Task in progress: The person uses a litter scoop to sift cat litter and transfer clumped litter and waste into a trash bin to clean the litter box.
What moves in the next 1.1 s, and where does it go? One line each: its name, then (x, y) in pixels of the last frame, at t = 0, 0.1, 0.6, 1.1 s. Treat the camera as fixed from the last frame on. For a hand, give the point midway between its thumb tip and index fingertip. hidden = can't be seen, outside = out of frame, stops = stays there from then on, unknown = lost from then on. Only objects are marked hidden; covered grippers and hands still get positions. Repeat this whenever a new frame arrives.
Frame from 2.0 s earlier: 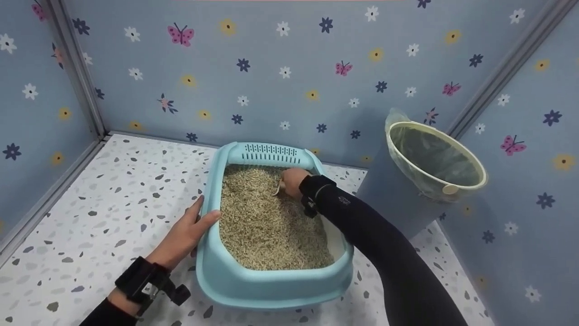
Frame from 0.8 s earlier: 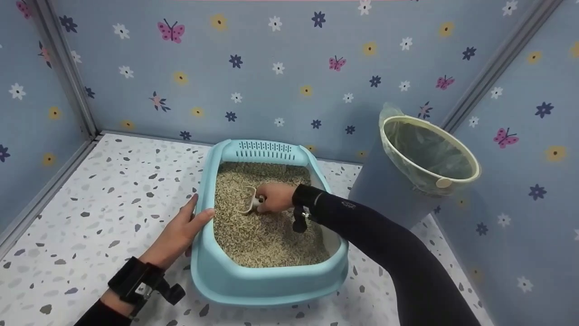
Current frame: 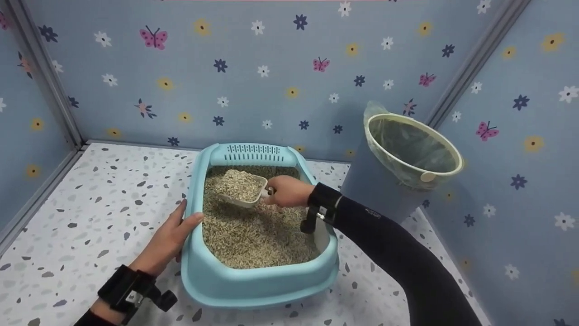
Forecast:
white slotted litter scoop: (244, 189) (249, 185) (259, 177) (262, 175)
right hand: (262, 195) (266, 192) (274, 190) (276, 188)

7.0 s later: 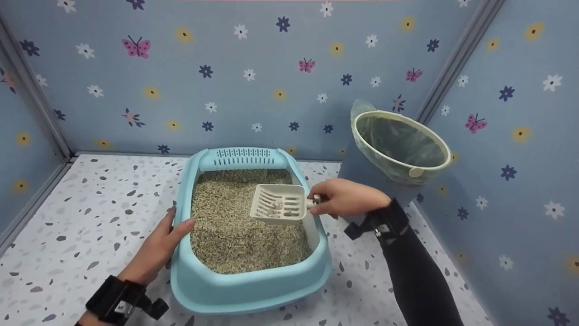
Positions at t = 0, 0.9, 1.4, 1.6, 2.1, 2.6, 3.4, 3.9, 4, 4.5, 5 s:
white slotted litter scoop: hidden (284, 186) (339, 136) (364, 121) (392, 117) (393, 126) (384, 123) (280, 171) (272, 183) (274, 179) (275, 176)

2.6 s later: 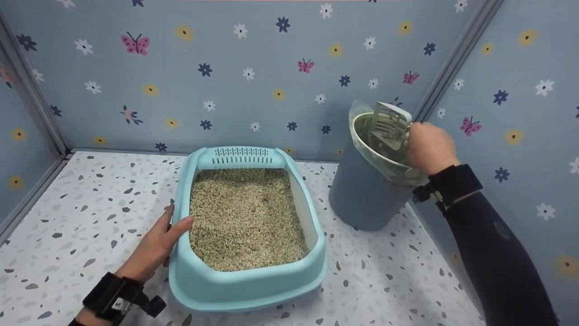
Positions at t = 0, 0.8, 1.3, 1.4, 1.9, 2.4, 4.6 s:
white slotted litter scoop: (390, 128) (382, 124) (279, 171) (271, 182) (272, 178) (273, 175) (248, 177)
right hand: (409, 142) (395, 142) (303, 176) (295, 180) (269, 175) (251, 177) (259, 185)

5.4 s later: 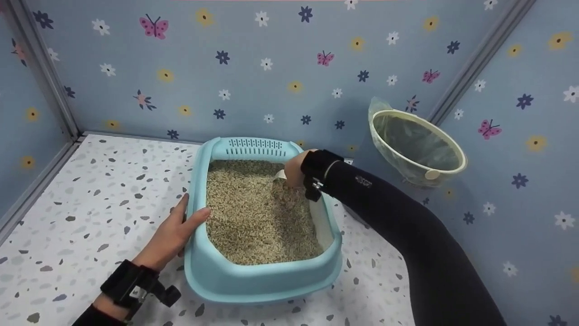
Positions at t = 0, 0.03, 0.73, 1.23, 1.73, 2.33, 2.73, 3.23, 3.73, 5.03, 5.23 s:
white slotted litter scoop: (281, 179) (282, 179) (275, 165) (270, 168) (226, 168) (251, 178) (238, 173) (284, 178) (288, 178) (293, 188) (292, 189)

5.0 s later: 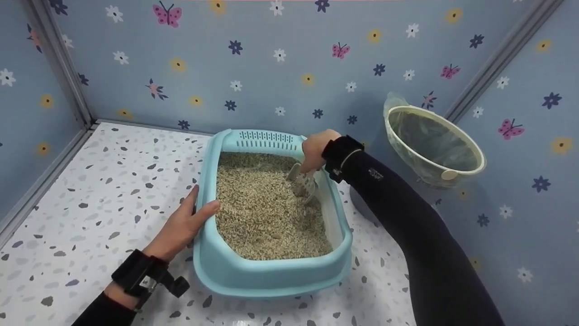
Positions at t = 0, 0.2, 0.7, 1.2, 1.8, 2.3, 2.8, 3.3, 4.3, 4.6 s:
white slotted litter scoop: (303, 183) (302, 184) (301, 185) (297, 186) (285, 190) (272, 195) (266, 197) stops
right hand: (304, 163) (304, 165) (302, 164) (301, 165) (288, 170) (278, 178) (274, 182) stops

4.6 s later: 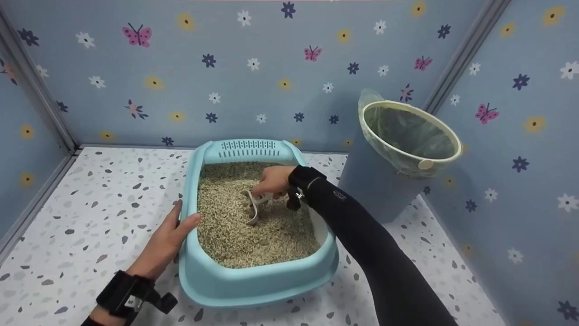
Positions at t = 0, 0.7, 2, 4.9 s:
white slotted litter scoop: (251, 206) (241, 206) (256, 178) hidden
right hand: (258, 191) (260, 189) (283, 177) unknown

